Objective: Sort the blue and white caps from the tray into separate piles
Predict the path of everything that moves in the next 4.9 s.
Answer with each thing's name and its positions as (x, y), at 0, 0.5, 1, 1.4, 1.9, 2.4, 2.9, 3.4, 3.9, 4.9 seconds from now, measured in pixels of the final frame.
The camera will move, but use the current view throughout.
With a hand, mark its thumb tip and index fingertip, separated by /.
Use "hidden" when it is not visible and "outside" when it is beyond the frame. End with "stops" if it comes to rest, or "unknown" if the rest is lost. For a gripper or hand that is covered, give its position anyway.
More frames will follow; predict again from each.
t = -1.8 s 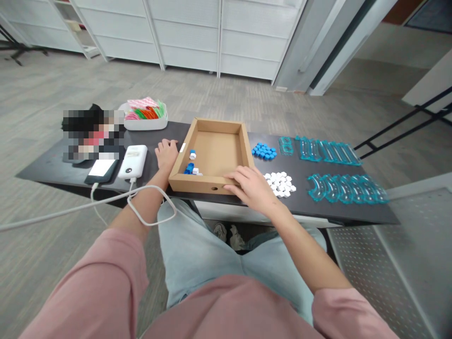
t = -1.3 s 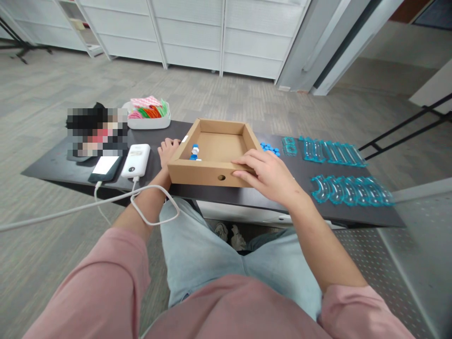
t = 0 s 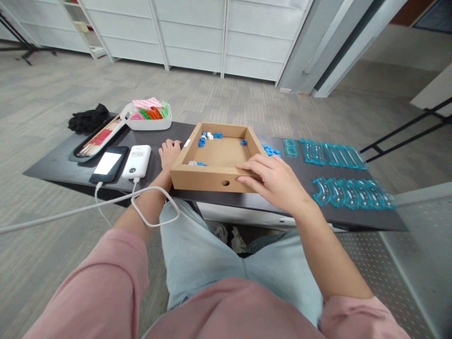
brown cardboard tray: (220, 156) (220, 156) (220, 161) (222, 168) stops
blue cap: hidden hidden hidden (201, 153) (201, 153) (207, 156) (288, 154) (279, 160) (274, 159) hidden
right hand: (238, 178)/(235, 171) (240, 176)/(236, 170) (233, 193)/(229, 183) (229, 211)/(224, 207) (209, 167)/(205, 162) (207, 158)/(204, 156) (282, 156)/(288, 157) (276, 164)/(282, 160) (271, 163)/(279, 154) (211, 150)/(209, 145)

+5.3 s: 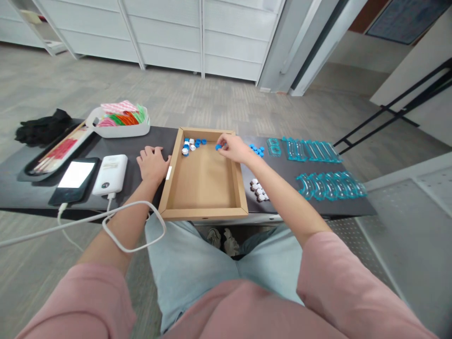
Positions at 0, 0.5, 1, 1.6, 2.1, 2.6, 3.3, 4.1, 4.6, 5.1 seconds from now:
blue cap: (218, 147) (257, 143) (257, 145) hidden hidden hidden hidden hidden hidden hidden
blue cap: (204, 142) (204, 142) (204, 142) (204, 142) (207, 146) (275, 161) (263, 159) hidden hidden hidden
blue cap: hidden hidden hidden hidden (198, 142) (198, 142) (198, 142) (197, 142) (204, 145) (222, 154)
blue cap: hidden hidden hidden hidden (196, 146) (196, 146) (196, 146) (200, 148) (203, 149) (210, 155)
left hand: (167, 156)/(161, 150) (167, 157)/(160, 150) (167, 157)/(159, 150) (167, 157)/(161, 150) (168, 157)/(162, 150) (166, 157)/(159, 151) (165, 157)/(159, 151) (196, 146)/(196, 144) (202, 151)/(201, 148) (223, 155)/(220, 152)
right hand: (220, 151)/(217, 146) (257, 148)/(256, 144) (260, 147)/(255, 145) (216, 142)/(211, 141) (207, 149)/(203, 144) (272, 161)/(275, 162) (280, 172)/(280, 175) (282, 194)/(278, 197) stops

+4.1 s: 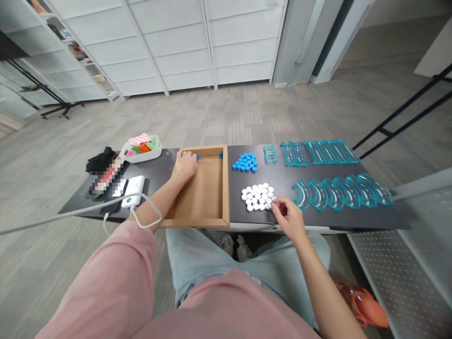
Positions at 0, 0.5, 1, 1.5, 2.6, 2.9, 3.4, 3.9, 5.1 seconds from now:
blue cap: (197, 158) (202, 160) (215, 167) (256, 164) hidden hidden hidden hidden hidden
blue cap: (198, 163) (200, 164) (204, 170) (209, 177) (206, 175) (227, 160) (259, 157) (259, 160) hidden
left hand: (196, 162)/(197, 160) (201, 165)/(200, 163) (216, 168)/(215, 165) (259, 167)/(259, 166) (207, 177)/(208, 175) (227, 163)/(229, 159) (259, 161)/(258, 158) (263, 166)/(260, 161) (197, 172)/(199, 171)

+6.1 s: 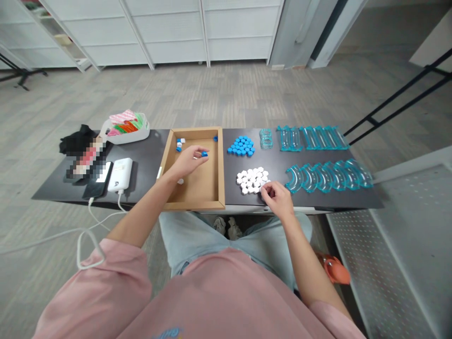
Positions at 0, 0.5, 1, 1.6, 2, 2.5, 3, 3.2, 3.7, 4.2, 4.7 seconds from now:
blue cap: (205, 153) (252, 148) (253, 146) hidden hidden hidden hidden hidden hidden hidden hidden
blue cap: hidden (178, 173) (178, 173) (178, 173) (185, 175) (193, 178) (212, 150) (226, 144) (253, 133) (254, 144) hidden
left hand: (207, 157)/(207, 153) (252, 152)/(256, 148) (255, 148)/(254, 147) (205, 151)/(204, 149) (180, 179)/(180, 178) (193, 180)/(197, 179) (214, 152)/(218, 152) (229, 140)/(232, 140) (253, 137)/(255, 133) (257, 138)/(253, 144) (217, 109)/(213, 111)

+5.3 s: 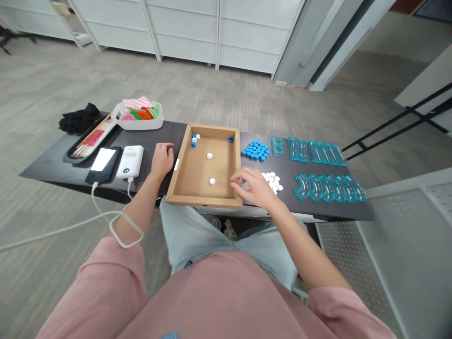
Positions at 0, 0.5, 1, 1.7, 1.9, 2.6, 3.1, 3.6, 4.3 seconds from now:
white cap: (213, 181) (212, 173) (291, 197) (280, 186) hidden hidden hidden hidden hidden
white cap: (210, 155) (210, 155) (210, 155) (210, 155) (210, 155) (226, 160) (285, 178) (272, 175) hidden
right hand: (231, 184)/(230, 185) (210, 176)/(203, 176) (287, 195)/(290, 197) (277, 189)/(282, 191) (238, 170)/(237, 170) (226, 162)/(225, 160) (288, 183)/(281, 175) (275, 172)/(270, 165) (222, 147)/(221, 146)

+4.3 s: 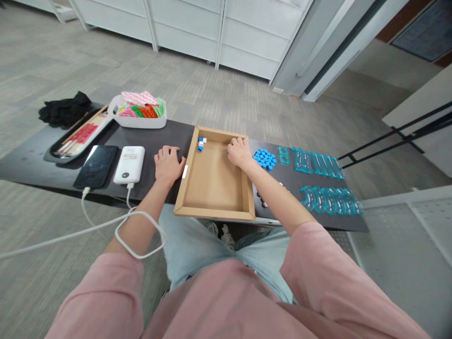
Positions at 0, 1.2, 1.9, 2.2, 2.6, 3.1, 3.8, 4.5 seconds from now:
pile of blue caps: (265, 159) (265, 159) (265, 159) (265, 159) (260, 159) (255, 156) (254, 154) (258, 155)
right hand: (228, 153)/(226, 151) (272, 170)/(280, 171) (273, 171)/(277, 170) (267, 170)/(274, 170) (253, 169)/(261, 150) (248, 163)/(254, 149) (245, 160)/(252, 146) (202, 149)/(200, 147)

